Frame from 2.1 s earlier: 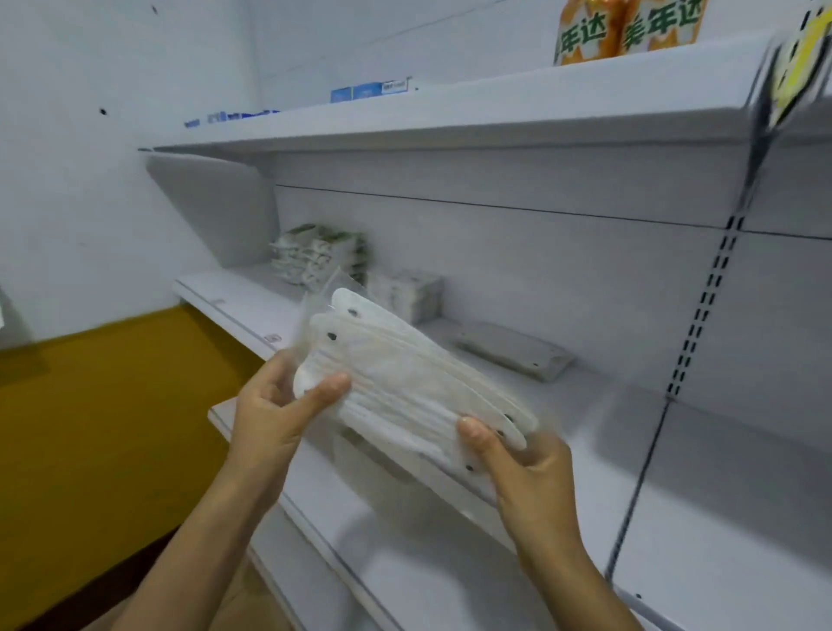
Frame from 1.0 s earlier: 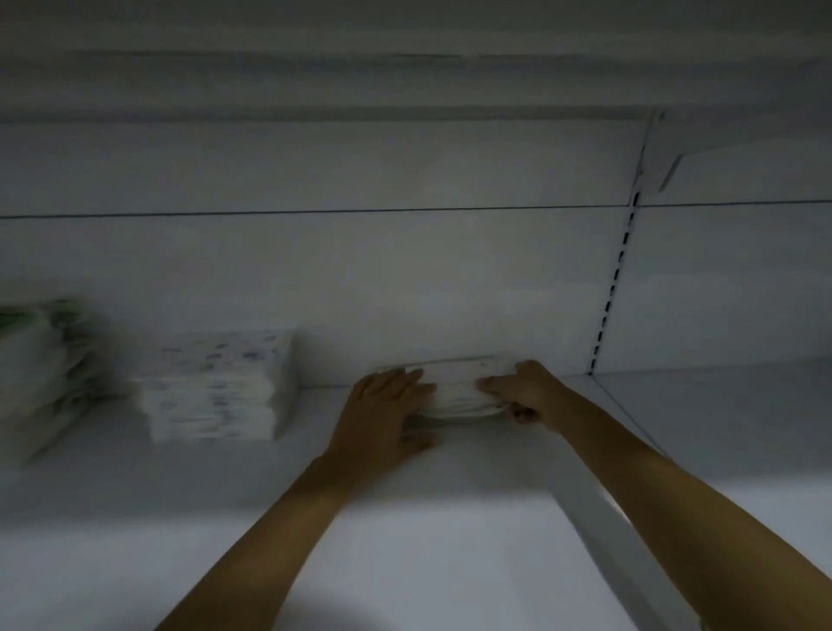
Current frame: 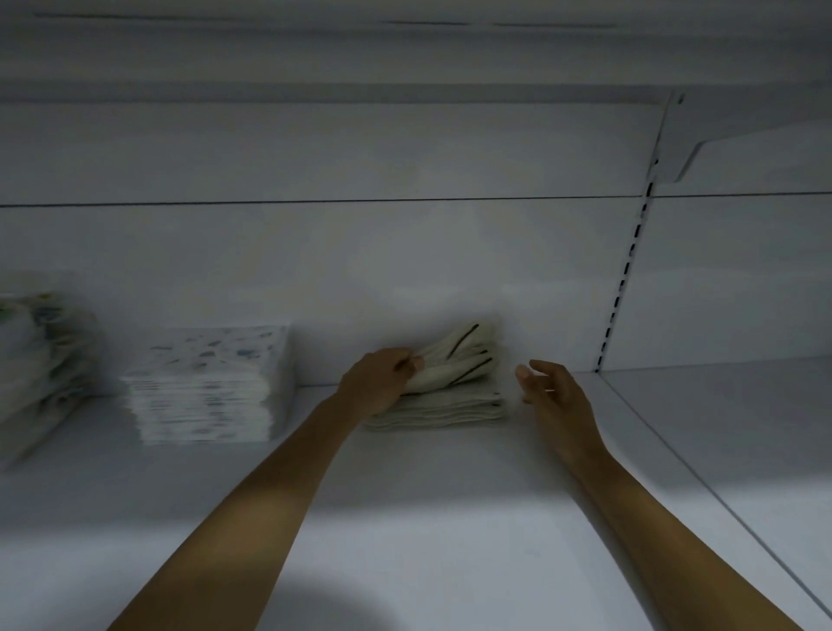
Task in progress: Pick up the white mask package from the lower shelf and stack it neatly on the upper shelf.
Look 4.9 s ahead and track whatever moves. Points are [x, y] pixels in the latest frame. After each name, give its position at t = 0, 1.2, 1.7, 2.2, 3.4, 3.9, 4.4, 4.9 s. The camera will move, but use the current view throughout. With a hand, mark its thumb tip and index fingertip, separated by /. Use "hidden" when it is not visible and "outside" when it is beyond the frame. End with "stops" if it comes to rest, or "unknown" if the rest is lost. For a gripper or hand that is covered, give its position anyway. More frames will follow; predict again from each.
white mask package: [445, 364] [432, 387] [436, 388] [446, 384] hidden hidden hidden hidden
left hand: [418, 354]/[409, 379] [415, 422]/[367, 358] [425, 419]/[371, 362] [428, 411]/[399, 372] outside outside outside outside
right hand: [521, 368]/[524, 359] [481, 412]/[512, 355] [469, 403]/[482, 367] [478, 391]/[497, 356] outside outside outside outside

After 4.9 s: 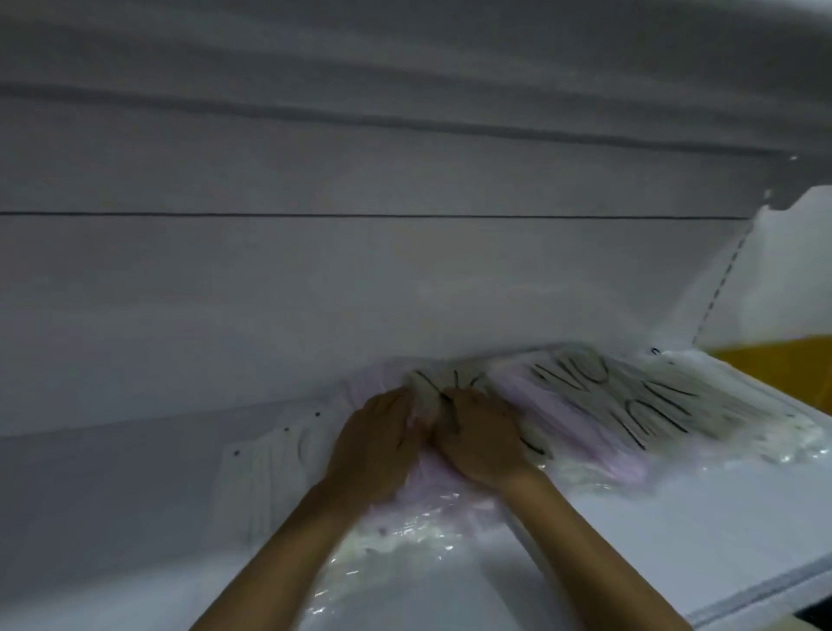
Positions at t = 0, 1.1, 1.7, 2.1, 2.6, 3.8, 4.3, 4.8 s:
white mask package: [449, 397] [489, 405] [457, 407] [459, 401] [535, 366] [439, 376] [556, 371] [523, 544]
left hand: [422, 417]/[414, 398] [428, 436]/[445, 416] [420, 432]/[434, 403] [420, 437]/[439, 407] [421, 428]/[428, 414] [455, 413]/[438, 396] [464, 386]/[447, 367] [445, 577]/[421, 535]
right hand: [434, 415]/[443, 398] [506, 387]/[495, 399] [465, 409]/[469, 412] [435, 431]/[455, 396] [534, 364]/[543, 343] [460, 403]/[450, 388] [523, 409]/[517, 390] [562, 467]/[548, 460]

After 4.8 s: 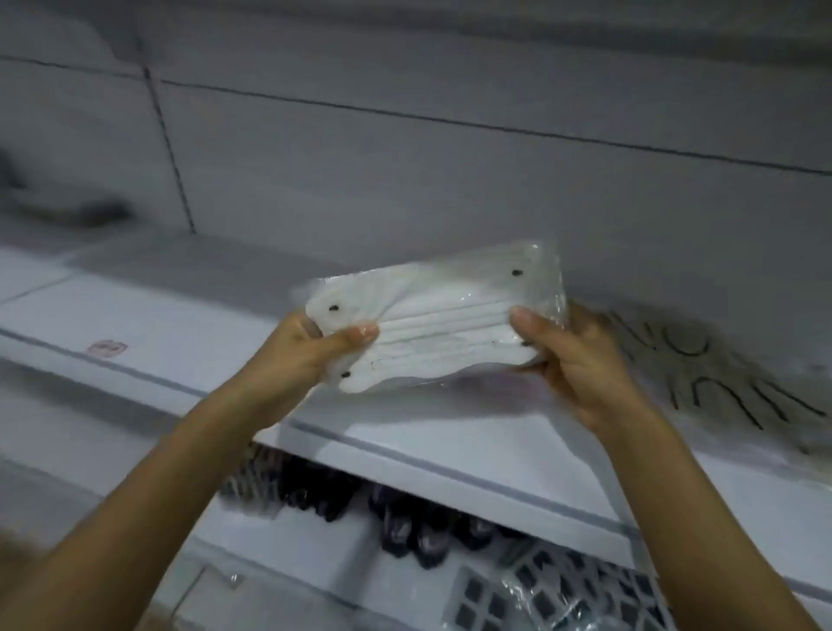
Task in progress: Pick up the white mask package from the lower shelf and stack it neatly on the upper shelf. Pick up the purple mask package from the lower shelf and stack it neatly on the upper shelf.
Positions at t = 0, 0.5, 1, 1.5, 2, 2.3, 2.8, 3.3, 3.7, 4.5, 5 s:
white mask package: [435, 323] [25, 560] outside outside outside outside [73, 194] [93, 200] [101, 200] stops
left hand: [386, 328]/[392, 317] outside/[27, 528] outside outside outside outside [20, 182]/[28, 175] [47, 189]/[54, 186] [15, 160]/[29, 151] [13, 401]/[75, 349] [234, 346]/[277, 305]
right hand: [509, 313]/[505, 310] [156, 536]/[149, 508] outside outside outside [17, 236]/[33, 237] [81, 189]/[117, 189] [100, 200]/[115, 208] [85, 193]/[117, 196] [7, 481]/[92, 478] [226, 404]/[287, 391]

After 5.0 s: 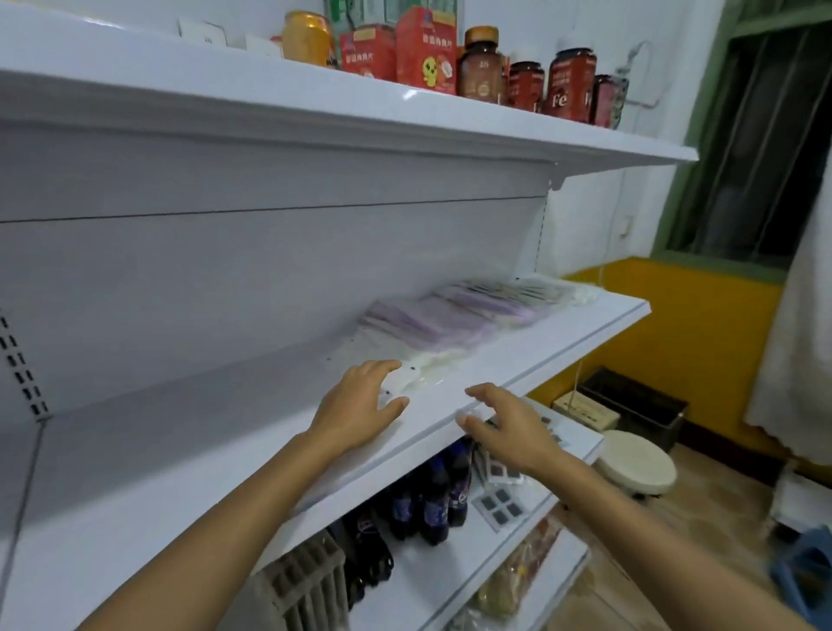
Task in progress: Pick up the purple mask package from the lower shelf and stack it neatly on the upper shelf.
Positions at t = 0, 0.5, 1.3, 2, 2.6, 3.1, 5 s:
purple mask package: [413, 325] [413, 325] [413, 325] [415, 333] [400, 326] [435, 286] hidden
left hand: [405, 394]/[399, 356] [409, 332]/[400, 315] [443, 293]/[428, 287] [423, 277]/[402, 305] unknown
right hand: [458, 411]/[465, 385] [437, 335]/[438, 322] [433, 271]/[431, 274] [423, 291]/[419, 292] [432, 270]/[408, 286] [443, 280]/[438, 275] unknown

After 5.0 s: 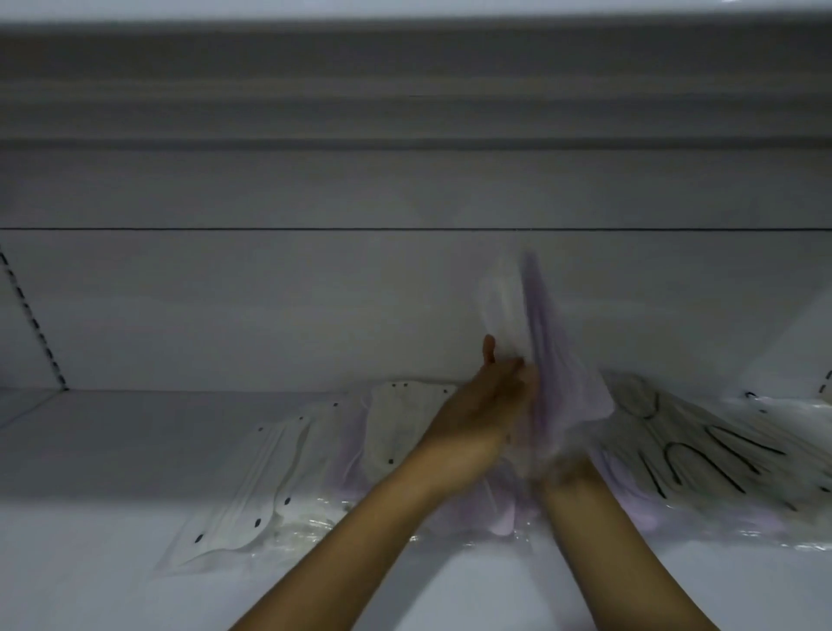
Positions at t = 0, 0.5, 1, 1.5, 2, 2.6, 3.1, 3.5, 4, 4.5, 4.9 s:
purple mask package: hidden [348, 366] outside outside outside outside outside outside outside [29, 406] [24, 403]

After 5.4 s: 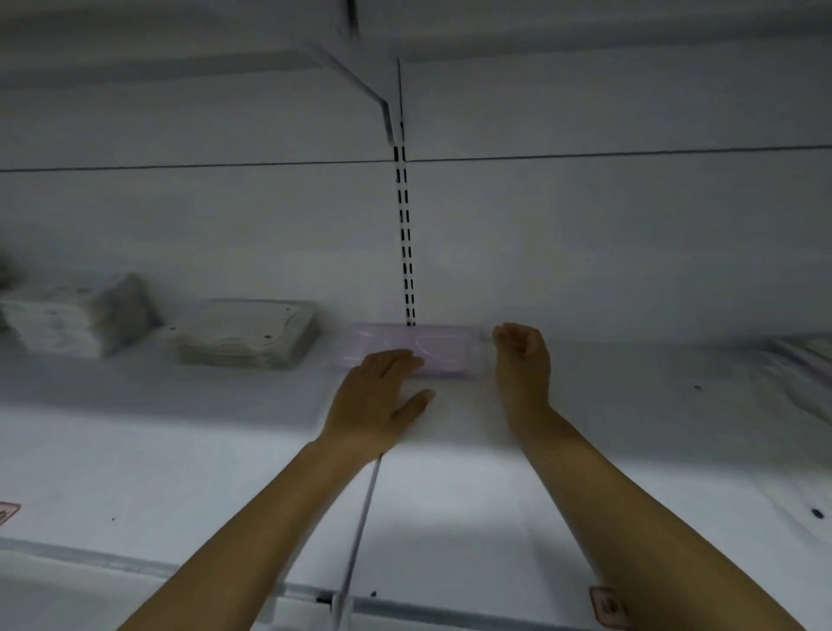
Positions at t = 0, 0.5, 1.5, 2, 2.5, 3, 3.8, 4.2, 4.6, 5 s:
thin white mask packet: [774, 442] [774, 442] [774, 442] [810, 437] [719, 410] outside outside outside outside outside
left hand: [431, 388]/[420, 361] [450, 471]/[442, 420] outside outside/[817, 407] [744, 390]/[743, 363] outside outside outside outside outside
right hand: [498, 331]/[503, 329] [504, 406]/[501, 403] outside outside outside outside outside outside outside outside

